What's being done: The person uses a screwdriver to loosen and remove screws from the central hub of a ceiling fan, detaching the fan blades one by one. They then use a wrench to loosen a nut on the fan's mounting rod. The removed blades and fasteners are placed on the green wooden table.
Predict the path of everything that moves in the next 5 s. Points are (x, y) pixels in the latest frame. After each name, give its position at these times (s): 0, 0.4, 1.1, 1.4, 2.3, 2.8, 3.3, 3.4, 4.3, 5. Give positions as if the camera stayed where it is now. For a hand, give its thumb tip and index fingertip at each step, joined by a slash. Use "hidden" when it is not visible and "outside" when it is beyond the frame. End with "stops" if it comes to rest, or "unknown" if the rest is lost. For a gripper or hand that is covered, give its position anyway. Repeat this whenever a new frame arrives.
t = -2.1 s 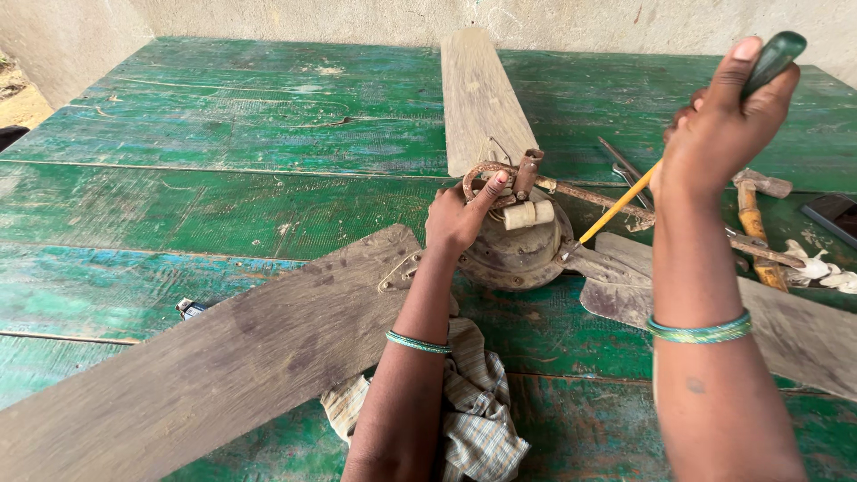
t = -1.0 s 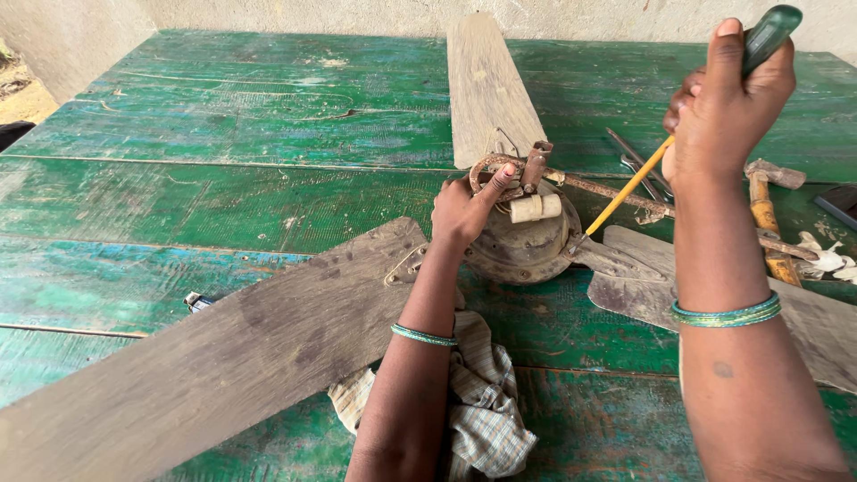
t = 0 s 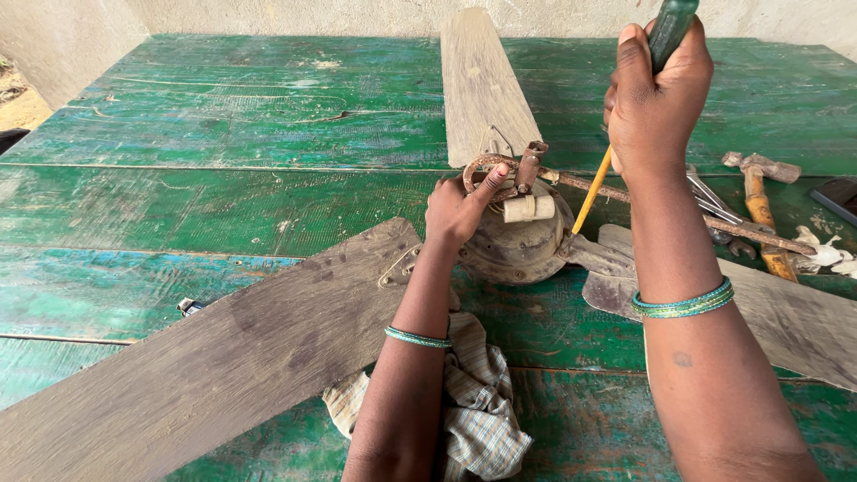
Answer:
green-handled screwdriver with yellow shaft: (611, 153) (613, 143) (603, 139) (629, 128) (643, 121) (612, 118) (650, 118) (640, 123) (633, 114) (642, 110)
right hand: (627, 34)/(633, 51) (623, 39)/(634, 60) (609, 55)/(617, 74) (737, 6)/(661, 72) outside/(713, 19) outside/(664, 20) outside/(696, 3) outside/(695, 17) outside/(679, 21) outside/(689, 4)

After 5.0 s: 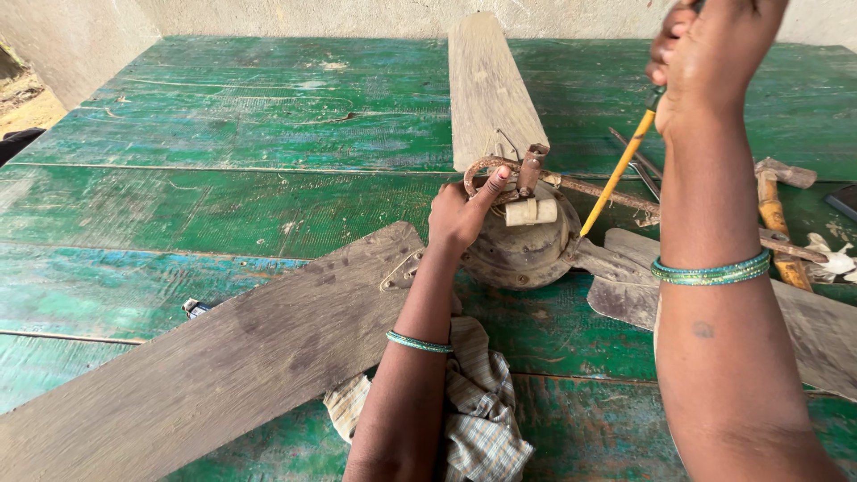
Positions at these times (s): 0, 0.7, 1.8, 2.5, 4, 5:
green-handled screwdriver with yellow shaft: (649, 116) (624, 134) (618, 154) (627, 123) (592, 123) (630, 112)
right hand: outside/(698, 10) (683, 3)/(654, 47) outside/(672, 76) outside/(655, 43) (586, 18)/(598, 62) outside/(658, 14)

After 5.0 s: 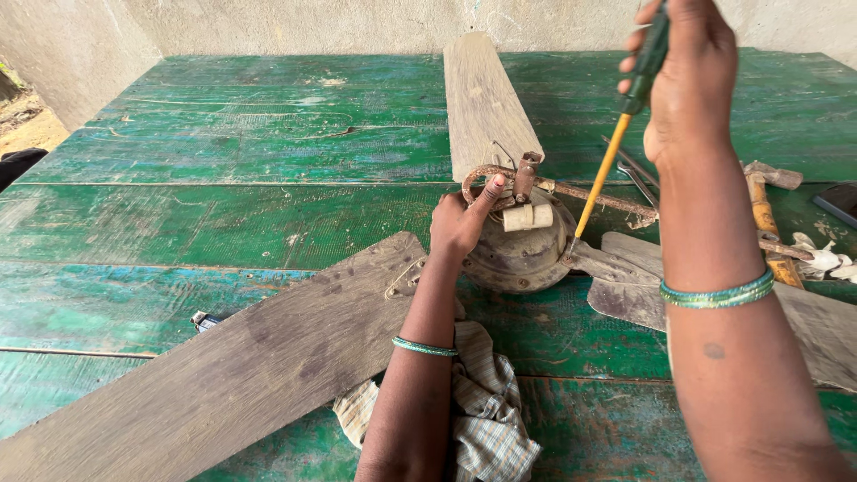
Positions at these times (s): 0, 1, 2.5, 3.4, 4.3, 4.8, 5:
green-handled screwdriver with yellow shaft: (625, 119) (634, 131) hidden (624, 142) (621, 137) (607, 144) (614, 135)
left hand: (502, 181)/(486, 197) (502, 180)/(487, 196) (498, 179)/(484, 194) (497, 180)/(484, 199) (500, 174)/(465, 166) (504, 176)/(465, 156) (504, 176)/(474, 158)
right hand: (690, 1)/(649, 25) outside/(680, 27) unknown

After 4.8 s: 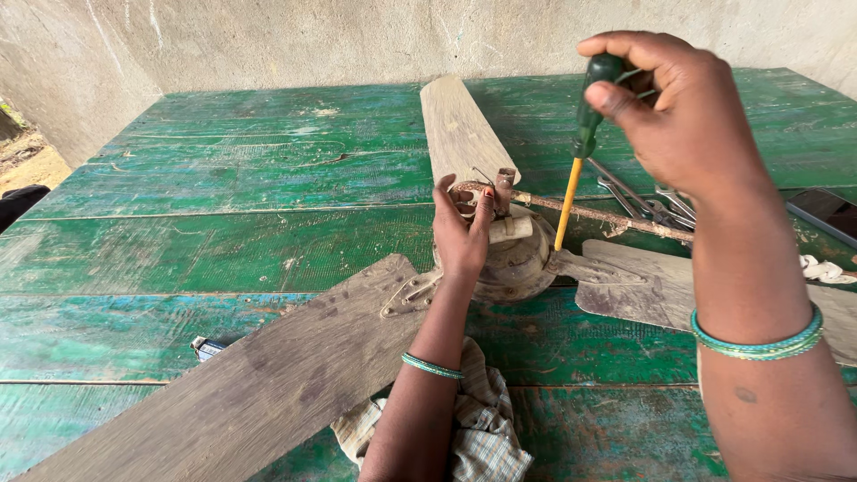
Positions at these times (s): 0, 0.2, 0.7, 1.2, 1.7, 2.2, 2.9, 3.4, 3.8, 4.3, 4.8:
green-handled screwdriver with yellow shaft: (578, 162) (584, 153) (594, 164) (605, 155) (596, 145) (594, 146) (681, 128) (681, 139) (620, 164) (595, 181) (590, 193)
small rusty screw with washer: hidden hidden hidden hidden hidden (552, 258) hidden hidden (513, 208) (568, 284) (564, 311)
left hand: (489, 193)/(451, 175) (489, 192)/(459, 176) (491, 192)/(463, 179) (492, 193)/(458, 177) (492, 196)/(459, 168) (551, 254)/(541, 254) (565, 267)/(546, 261) (549, 247)/(544, 244) (516, 210)/(520, 202) (559, 289)/(569, 285) (560, 313)/(567, 307)
right hand: (587, 92)/(585, 53) (599, 85)/(592, 46) (580, 93)/(599, 64) (617, 101)/(622, 29) (625, 96)/(636, 49) (611, 93)/(630, 70) (711, 57)/(726, 48) (719, 81)/(727, 71) (620, 97)/(614, 77) (563, 149)/(554, 116) (545, 178)/(541, 141)

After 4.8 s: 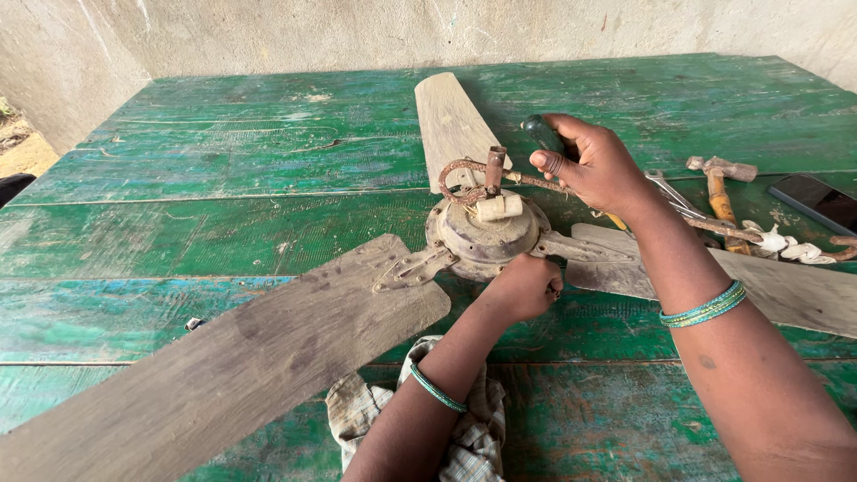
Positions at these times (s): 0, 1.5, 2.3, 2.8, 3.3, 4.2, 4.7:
green-handled screwdriver with yellow shaft: (576, 174) (576, 180) (614, 119) (614, 138) (627, 138) (616, 143) (604, 141)
left hand: (549, 295)/(556, 289) (542, 291)/(553, 282) (489, 202)/(449, 175) (491, 197)/(463, 181) (557, 307)/(545, 297) (554, 289)/(551, 285) (439, 208)/(440, 207)
right hand: (532, 160)/(529, 124) (527, 175)/(523, 141) (639, 74)/(645, 51) (631, 98)/(635, 76) (648, 100)/(651, 69) (631, 102)/(637, 79) (623, 105)/(626, 81)

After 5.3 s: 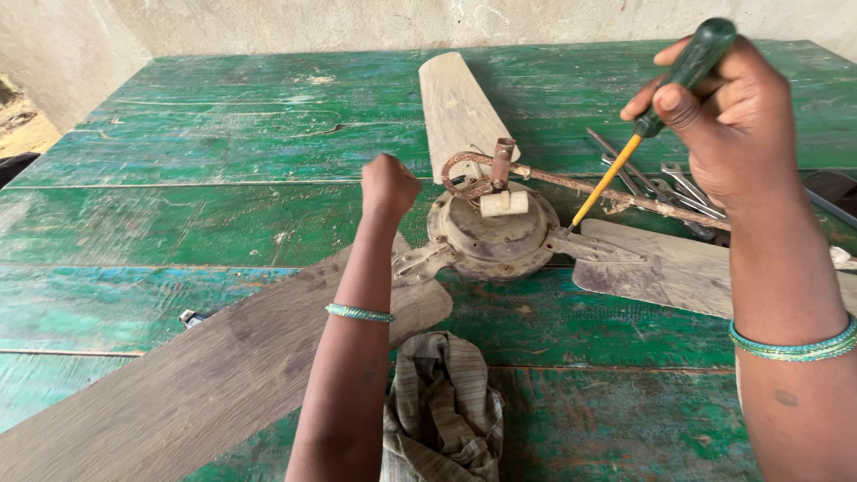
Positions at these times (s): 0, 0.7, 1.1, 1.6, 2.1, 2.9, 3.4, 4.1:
green-handled screwdriver with yellow shaft: (637, 138) (628, 156) (621, 156) (622, 157) (638, 134) (646, 125) (641, 128) (628, 110)
left hand: (404, 178)/(403, 182) (527, 220)/(529, 221) (560, 304)/(553, 306) (545, 310)/(556, 314) (530, 228)/(522, 227) (529, 225)/(447, 152) (524, 230)/(446, 150) (515, 227)/(426, 143)
right hand: (663, 96)/(667, 62) (630, 126)/(629, 82) (622, 124)/(623, 84) (624, 128)/(626, 85) (665, 100)/(665, 60) (667, 78)/(665, 47) (663, 78)/(661, 50) (658, 53)/(644, 32)

